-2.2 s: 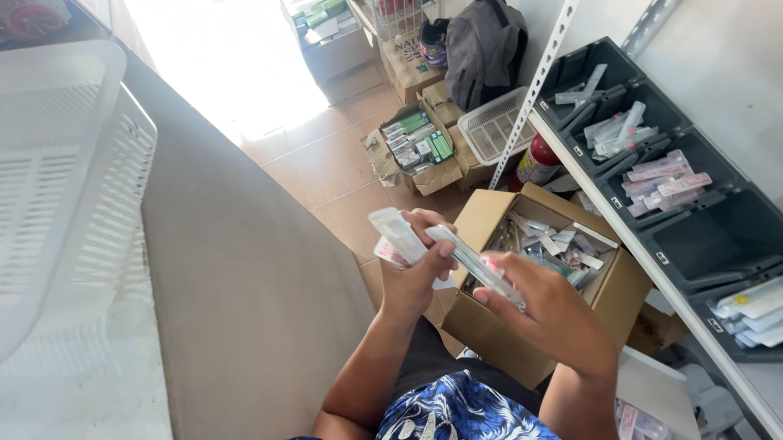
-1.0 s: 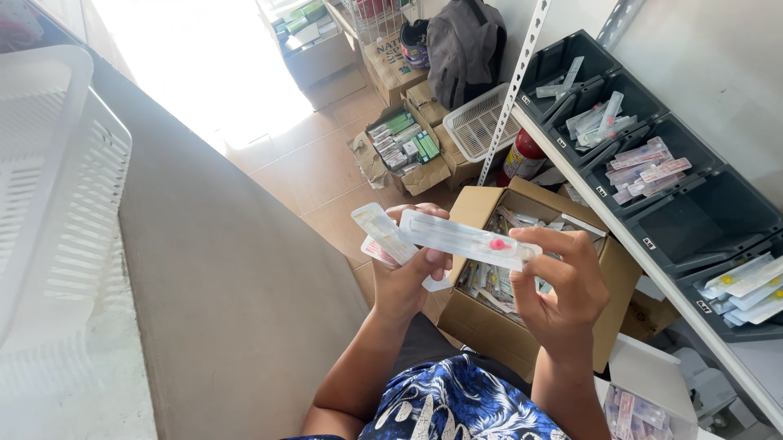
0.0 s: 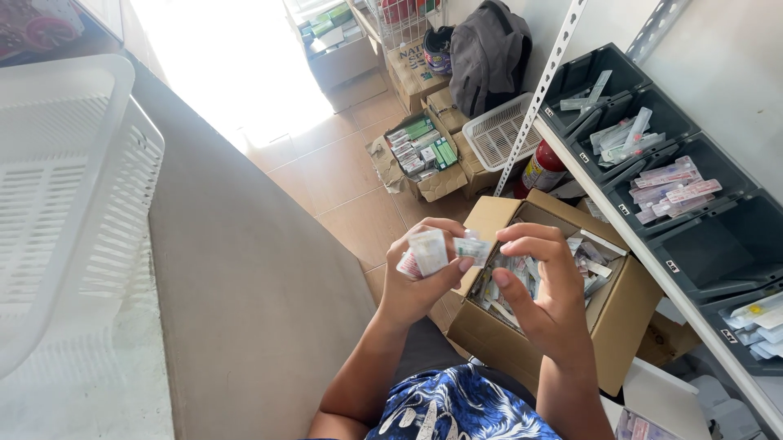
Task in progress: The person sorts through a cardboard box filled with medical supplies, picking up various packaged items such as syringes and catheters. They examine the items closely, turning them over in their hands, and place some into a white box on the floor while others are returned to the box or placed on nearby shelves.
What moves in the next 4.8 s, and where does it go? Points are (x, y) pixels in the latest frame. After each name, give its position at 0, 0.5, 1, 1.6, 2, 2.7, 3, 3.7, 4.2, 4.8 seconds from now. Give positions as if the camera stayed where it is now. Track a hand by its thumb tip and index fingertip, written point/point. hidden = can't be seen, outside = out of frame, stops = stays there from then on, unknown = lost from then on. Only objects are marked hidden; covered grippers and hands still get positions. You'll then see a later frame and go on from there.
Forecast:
green-printed packet with pink cannula: (470, 248) (499, 265) (524, 266) (524, 267) (524, 266) (519, 264) (513, 259) (492, 240) (491, 237) (473, 224)
white packet with yellow cannula: (429, 252) (456, 258) (460, 257) (458, 259) (457, 259) (452, 257) (447, 255) (429, 243) stops
pink-printed needle packet: (409, 264) (432, 267) (435, 266) (434, 265) (434, 265) (429, 264) (425, 262) (412, 255) stops
left hand: (470, 262)/(465, 237) (483, 270)/(486, 249) (489, 270)/(493, 241) (483, 268)/(489, 240) (482, 268)/(487, 243) (479, 263)/(481, 249) (477, 262)/(478, 251) (468, 253)/(465, 247) stops
right hand: (494, 271)/(506, 252) (492, 274)/(507, 253) (511, 273)/(530, 254) (512, 273)/(528, 255) (509, 272)/(526, 254) (510, 271)/(524, 250) (493, 268)/(509, 241) (484, 268)/(493, 252) (484, 265)/(493, 255) (492, 265)/(501, 254)

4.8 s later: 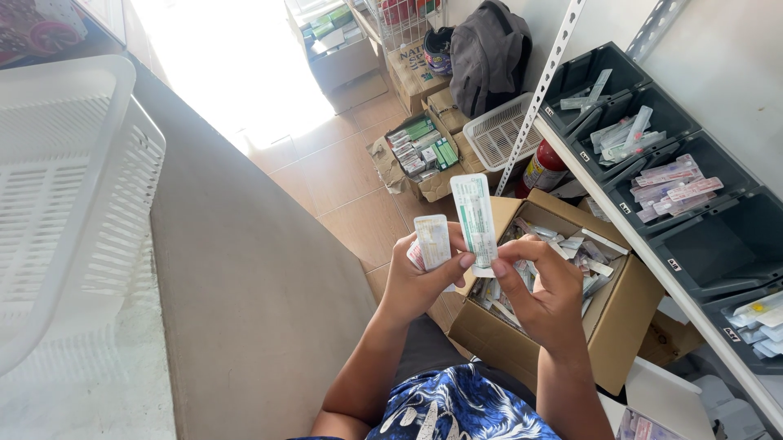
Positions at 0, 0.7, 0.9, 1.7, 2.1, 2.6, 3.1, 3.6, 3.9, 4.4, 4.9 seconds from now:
green-printed packet with pink cannula: (475, 224) (463, 229) (470, 231) (485, 247) (456, 243) (448, 241) (458, 250) (455, 259) (451, 267) (447, 279) (444, 280)
white packet with yellow cannula: (434, 244) (421, 240) (425, 240) (428, 243) (410, 233) (407, 230) (419, 232) (422, 233) (418, 235) (413, 241) (411, 241)
pink-printed needle packet: (415, 254) (403, 242) (406, 241) (407, 246) (395, 240) (396, 237) (405, 235) (405, 232) (401, 232) stops
left hand: (468, 257)/(468, 248) (451, 249)/(452, 228) (446, 253)/(464, 236) (447, 261)/(456, 245) (420, 250)/(437, 236) (407, 238)/(432, 233) (411, 232)/(443, 241) (405, 227)/(443, 243) (399, 233)/(440, 252) (393, 239)/(437, 263) (390, 240)/(436, 263)
right hand: (493, 265)/(503, 253) (491, 274)/(495, 258) (483, 278)/(484, 264) (466, 297)/(469, 288) (471, 294)/(471, 290) (476, 291)/(478, 289) (501, 273)/(536, 232) (506, 271)/(530, 233) (507, 282)/(547, 236) (507, 295)/(536, 254) (504, 297)/(535, 256)

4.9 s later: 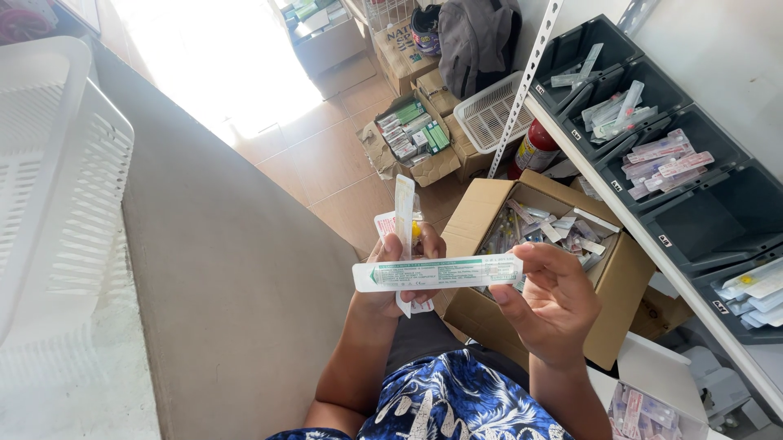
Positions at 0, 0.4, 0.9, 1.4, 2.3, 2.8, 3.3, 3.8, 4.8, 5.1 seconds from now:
green-printed packet with pink cannula: (438, 273) (436, 271) (436, 269) (440, 264) (490, 253) (576, 221) (557, 239) (601, 240) (601, 128) (634, 132)
white packet with yellow cannula: (404, 235) (404, 234) (403, 233) (404, 232) (477, 218) (547, 199) (562, 197) (519, 206) (432, 188) (446, 168)
pink-printed needle packet: (387, 229) (387, 227) (386, 226) (386, 226) (464, 203) (535, 179) (548, 178) (507, 184) (416, 171) (429, 158)
left hand: (381, 234)/(429, 255) (382, 232)/(428, 254) (380, 230)/(427, 254) (384, 227)/(429, 249) (464, 200)/(490, 228) (550, 174)/(567, 199) (567, 184)/(580, 201) (515, 177)/(539, 199) (424, 165)/(446, 178) (438, 146)/(457, 158)
right hand: (499, 288)/(529, 246) (499, 289)/(526, 247) (495, 290)/(524, 247) (498, 282)/(524, 241) (544, 269)/(547, 253) (605, 262)/(626, 263) (609, 269)/(626, 268) (605, 264)/(607, 264) (590, 140)/(591, 138) (495, 154)/(496, 148)

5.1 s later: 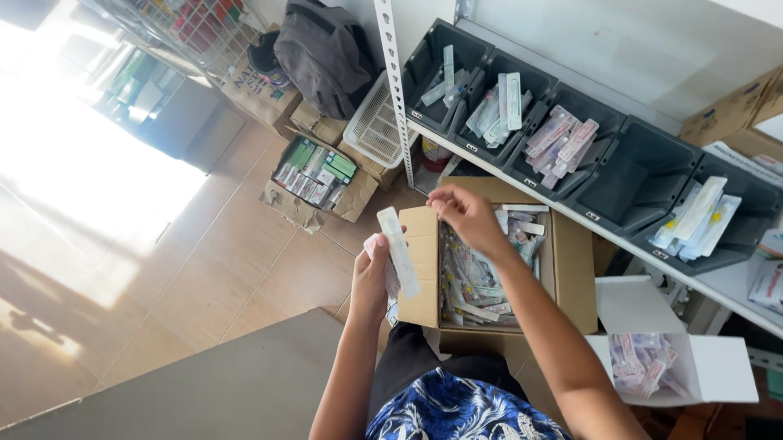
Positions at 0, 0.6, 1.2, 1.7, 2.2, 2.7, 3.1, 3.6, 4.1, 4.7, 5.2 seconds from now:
white packet with yellow cannula: (399, 252) (445, 273) outside outside outside outside outside outside outside outside outside
pink-printed needle packet: (376, 251) (410, 284) outside outside outside outside outside outside outside outside outside
left hand: (380, 237)/(403, 232) (431, 269)/(427, 265) outside outside outside outside outside outside outside outside outside
right hand: (436, 205)/(432, 195) (459, 306)/(454, 288) (614, 423)/(592, 425) outside outside outside outside outside outside outside outside

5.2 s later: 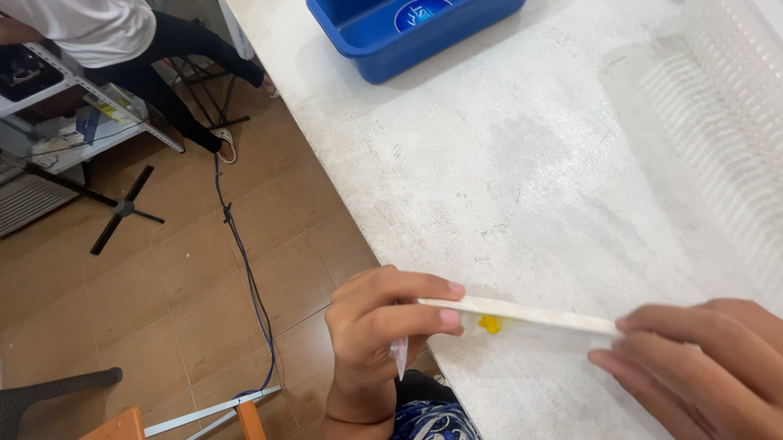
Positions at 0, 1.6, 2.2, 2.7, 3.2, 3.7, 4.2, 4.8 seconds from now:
white packet with yellow cannula: (524, 315) hidden outside outside outside outside outside hidden
pink-printed needle packet: (399, 354) (444, 277) outside outside outside hidden hidden hidden
left hand: (471, 318)/(455, 312) (429, 323)/(413, 235) outside outside outside outside outside outside

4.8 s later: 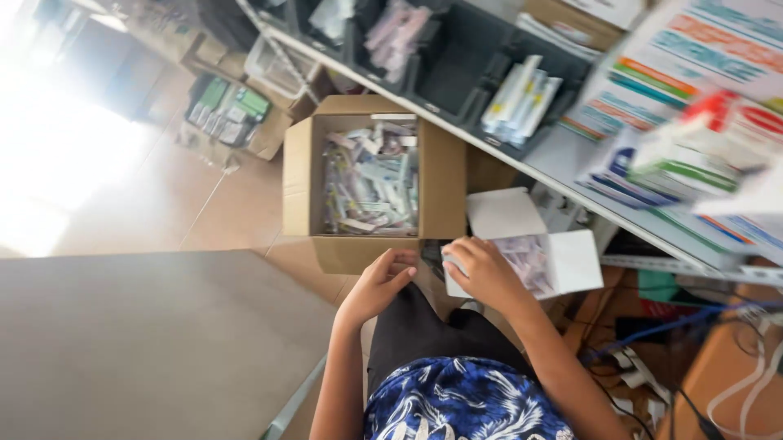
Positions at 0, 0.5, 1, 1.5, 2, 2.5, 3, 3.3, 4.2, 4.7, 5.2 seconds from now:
pink-printed needle packet: hidden hidden hidden hidden (403, 148) (348, 180) (293, 402) outside outside outside outside
bunch of cannula and needle packets: hidden hidden hidden hidden (403, 163) (359, 224) (341, 426) outside outside outside outside
left hand: (412, 270)/(411, 255) (330, 234)/(321, 220) (324, 214)/(322, 208) (335, 220)/(333, 214) (337, 208)/(336, 203) (338, 226)/(322, 196) outside/(297, 401) outside outside outside outside
right hand: (447, 264)/(449, 251) (395, 205)/(398, 194) (364, 188)/(389, 163) (373, 181)/(394, 166) (395, 161)/(399, 159) (346, 200)/(340, 192) (301, 435)/(290, 429) outside outside outside outside

